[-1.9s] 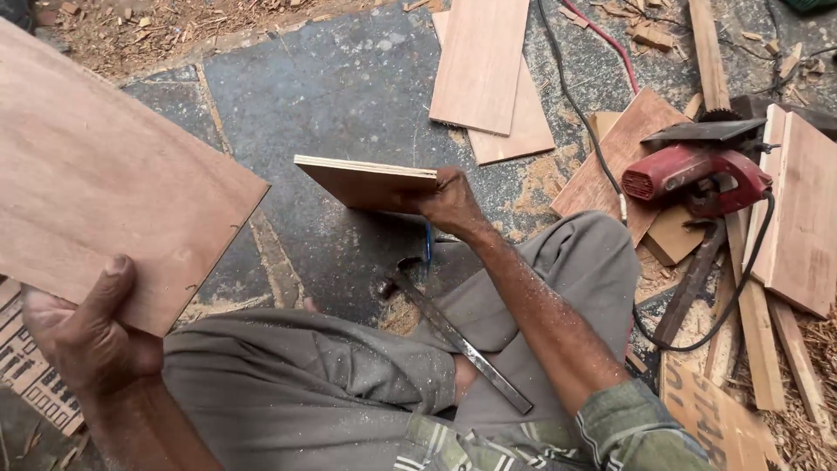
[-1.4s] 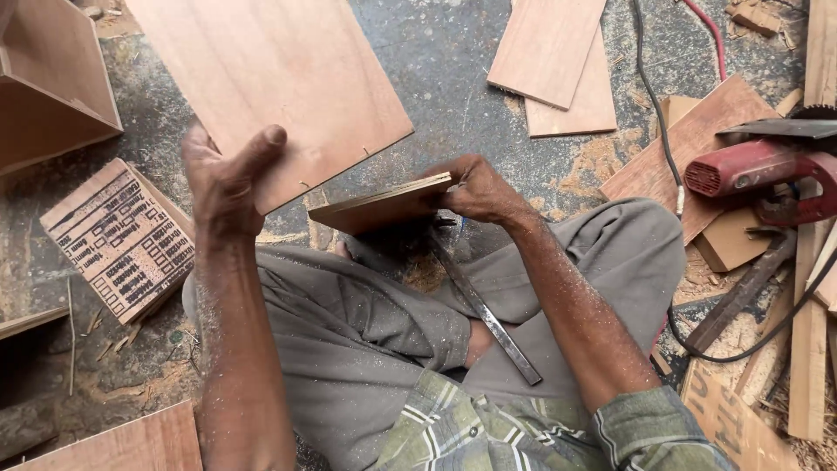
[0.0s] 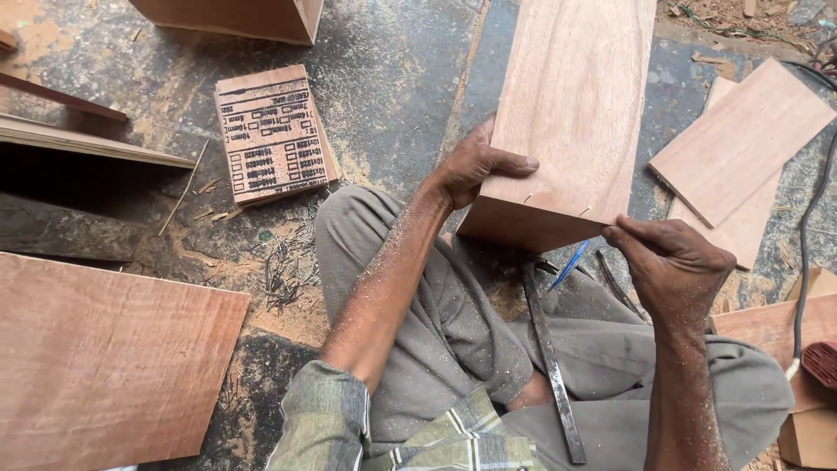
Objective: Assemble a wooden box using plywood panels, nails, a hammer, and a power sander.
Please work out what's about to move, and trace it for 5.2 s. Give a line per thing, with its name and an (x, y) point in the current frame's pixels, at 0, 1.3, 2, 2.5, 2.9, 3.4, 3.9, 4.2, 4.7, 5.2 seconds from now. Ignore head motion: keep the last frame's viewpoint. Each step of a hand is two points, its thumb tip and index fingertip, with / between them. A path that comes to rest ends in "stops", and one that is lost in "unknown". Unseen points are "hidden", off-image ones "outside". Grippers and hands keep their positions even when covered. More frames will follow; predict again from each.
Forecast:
long plywood panel: (575, 98) (578, 107) (576, 96) (563, 106) (611, 72) (602, 85) (581, 94) (586, 83) (593, 74) (592, 81)
small plain plywood panel: (526, 229) (529, 233) (512, 232) (523, 230) (558, 218) (552, 224) (536, 230) stops
steel claw hammer: (548, 353) (548, 353) (548, 353) (548, 353) (548, 353) (548, 353) (548, 353) (544, 359) (726, 284) (730, 253)
left hand: (532, 166)/(526, 116) (531, 170)/(520, 117) (526, 172)/(520, 112) (520, 170)/(511, 112) (553, 157)/(547, 112) (532, 160)/(522, 119) (532, 165)/(525, 118) (533, 167)/(525, 113) stops
right hand: (615, 227)/(627, 220) (619, 235)/(628, 227) (613, 236)/(616, 236) (609, 234)/(626, 213) (549, 299)/(566, 282) (629, 228)/(636, 212) (618, 240)/(641, 226) (520, 326)/(537, 323) (740, 321)/(740, 304) (723, 274)/(752, 252)

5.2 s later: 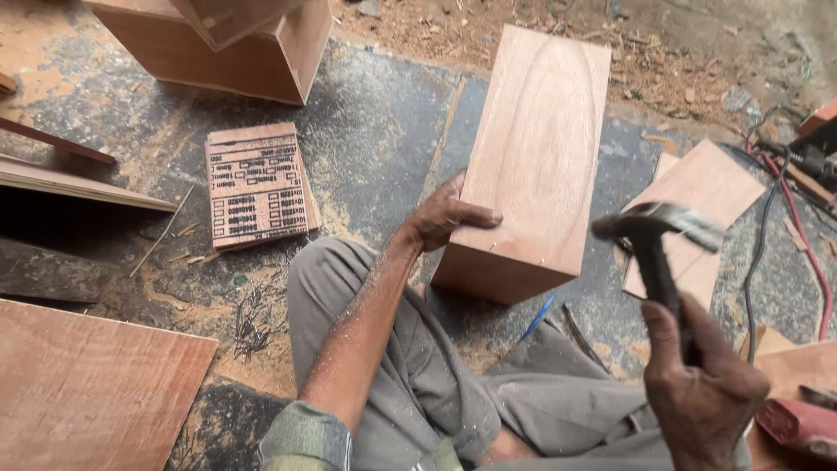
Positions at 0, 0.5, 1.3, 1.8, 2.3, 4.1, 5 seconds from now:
long plywood panel: (539, 144) (535, 140) (523, 145) (524, 142) (522, 142) (548, 240) (539, 157)
small plain plywood panel: (497, 276) (491, 273) (487, 276) (488, 273) (488, 275) (519, 32) (478, 86)
steel claw hammer: (662, 290) (621, 297) (592, 314) (736, 411) (700, 264) hidden hidden
left hand: (490, 213)/(487, 165) (489, 217)/(483, 169) (487, 226)/(482, 176) (486, 219)/(479, 168) (487, 221)/(478, 171) (535, 140)/(560, 106) (478, 209)/(463, 243)
right hand: (653, 308)/(675, 289) (606, 327)/(620, 310) (586, 333)/(598, 324) (749, 366)/(746, 368) (647, 300)/(659, 288) (567, 284)/(585, 278) (563, 264)/(556, 261)

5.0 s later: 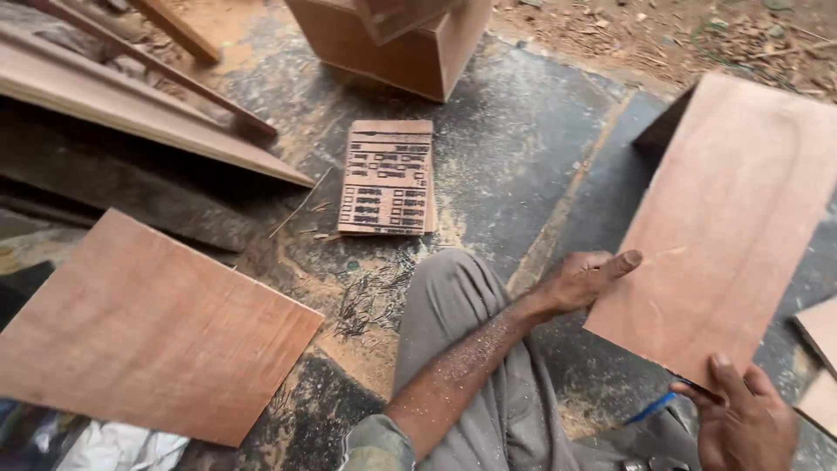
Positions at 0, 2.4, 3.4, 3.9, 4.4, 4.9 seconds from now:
long plywood panel: (726, 222) outside (833, 240) outside outside outside
small plain plywood panel: (664, 126) hidden (757, 163) (829, 153) hidden hidden
small plywood panel with black print: (387, 177) (604, 321) (684, 365) (701, 358) (690, 356) (692, 329)
left hand: (628, 264)/(596, 294) (575, 309)/(582, 300) (655, 330)/(667, 317) (659, 301)/(664, 278) (636, 289)/(643, 282) (634, 268)/(636, 263)
right hand: (723, 355)/(712, 348) outside/(816, 307) (813, 339)/(811, 332) outside outside outside

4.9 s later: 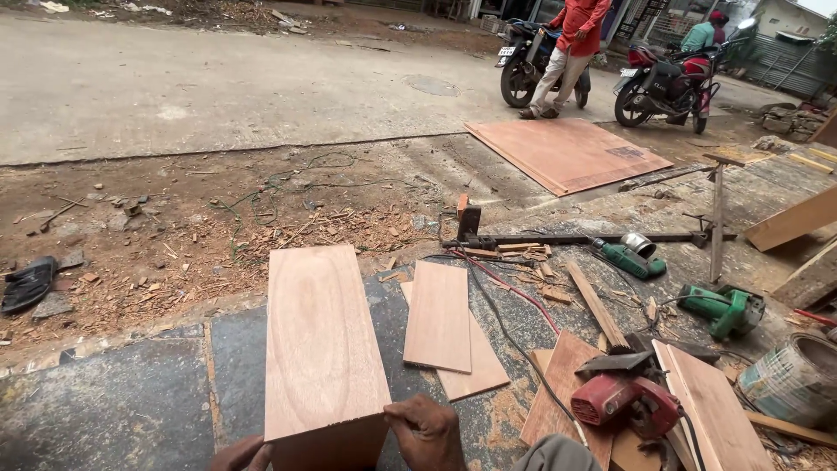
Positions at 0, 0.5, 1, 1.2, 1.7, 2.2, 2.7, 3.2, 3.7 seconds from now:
long plywood panel: (322, 334) (324, 329) (354, 317) (358, 314) (349, 318) (343, 321) (333, 324) (315, 332) (287, 350)
small plain plywood panel: hidden hidden (382, 288) (387, 285) hidden hidden hidden (255, 320) (206, 343)
small plywood panel with black print: (330, 445) (331, 453) (320, 444) (324, 442) (341, 441) (343, 438) (349, 441) (349, 440) (341, 409)
left hand: (270, 444)/(270, 437) (266, 452)/(264, 442) (272, 447)/(268, 434) (278, 439)/(272, 429) (281, 440)/(272, 433) (283, 436)/(281, 429) (291, 438)/(286, 430) (286, 440)/(284, 433) outside
right hand: (388, 413)/(388, 413) (388, 413)/(387, 409) (386, 401)/(386, 394) (391, 398)/(389, 396) (406, 380)/(405, 380) (407, 386)/(404, 383) (402, 391)/(401, 387) (393, 396)/(394, 392) (405, 435)/(416, 418)

